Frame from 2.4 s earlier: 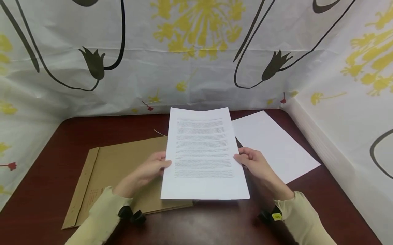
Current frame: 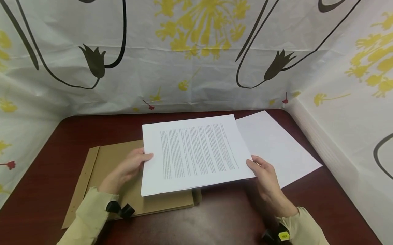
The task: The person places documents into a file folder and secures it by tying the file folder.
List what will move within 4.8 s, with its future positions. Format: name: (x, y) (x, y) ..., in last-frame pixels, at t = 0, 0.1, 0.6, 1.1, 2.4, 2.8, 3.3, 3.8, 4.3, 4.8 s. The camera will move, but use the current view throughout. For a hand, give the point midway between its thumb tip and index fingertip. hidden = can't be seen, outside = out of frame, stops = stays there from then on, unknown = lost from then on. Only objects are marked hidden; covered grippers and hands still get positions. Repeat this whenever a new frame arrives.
stack of printed white sheets: (194, 152) (194, 153) (197, 152) (225, 145) (235, 151) (233, 152) (236, 152) (227, 147) (211, 154) (205, 161)
left hand: (159, 154) (159, 154) (162, 154) (179, 156) (188, 168) (186, 167) stops
right hand: (249, 159) (249, 160) (252, 159) (280, 157) (295, 157) (292, 156) (294, 155) (283, 146) (265, 152) (257, 162)

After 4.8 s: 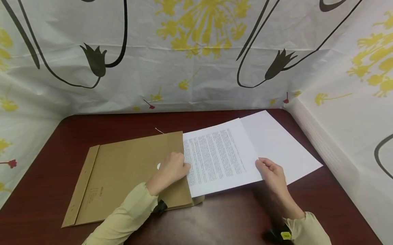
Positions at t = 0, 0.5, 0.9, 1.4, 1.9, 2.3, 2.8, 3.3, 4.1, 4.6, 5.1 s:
stack of printed white sheets: (205, 161) (188, 163) (180, 164) (172, 165) (158, 167) (154, 168) (148, 169) (148, 170) hidden hidden hidden
left hand: (185, 166) (186, 166) (186, 166) (187, 165) (188, 165) (188, 165) (189, 166) (188, 166) (190, 167) (199, 163) unknown
right hand: (257, 162) (236, 171) (226, 174) (218, 172) (207, 173) (202, 174) (196, 174) (195, 174) (196, 174) (227, 165) unknown

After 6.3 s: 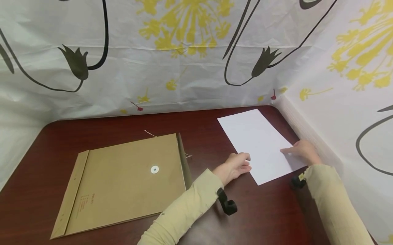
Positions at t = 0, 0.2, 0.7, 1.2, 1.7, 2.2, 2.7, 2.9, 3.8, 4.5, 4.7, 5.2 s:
stack of printed white sheets: hidden (257, 143) (259, 142) (256, 139) (257, 144) (253, 152) (250, 153) (250, 154) (249, 154) (253, 152) (256, 150) (250, 147)

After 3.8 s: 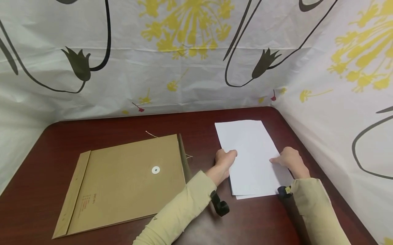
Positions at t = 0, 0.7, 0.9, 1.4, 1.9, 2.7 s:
stack of printed white sheets: (249, 155) (254, 153) (257, 151) (251, 148) (227, 149) (215, 147)
left hand: (233, 152) (229, 152) (228, 152) (225, 151) (200, 148) (190, 145)
right hand: (281, 161) (281, 153) (284, 151) (282, 150) (258, 148) (246, 141)

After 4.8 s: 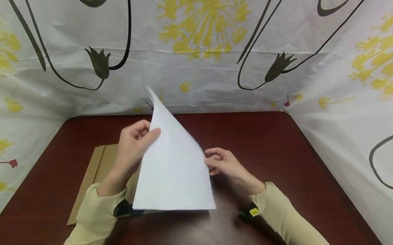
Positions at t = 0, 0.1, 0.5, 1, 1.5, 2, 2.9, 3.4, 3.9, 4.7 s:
stack of printed white sheets: (173, 157) (171, 155) (190, 144) (196, 153) (209, 151) (208, 153) (202, 158) (198, 158) (187, 173) (197, 162)
left hand: (163, 134) (167, 131) (204, 138) (224, 153) (193, 144) (181, 151) (174, 155) (170, 153) (168, 156) (158, 154)
right hand: (209, 158) (204, 157) (204, 134) (219, 136) (227, 131) (234, 131) (230, 143) (228, 148) (235, 146) (249, 150)

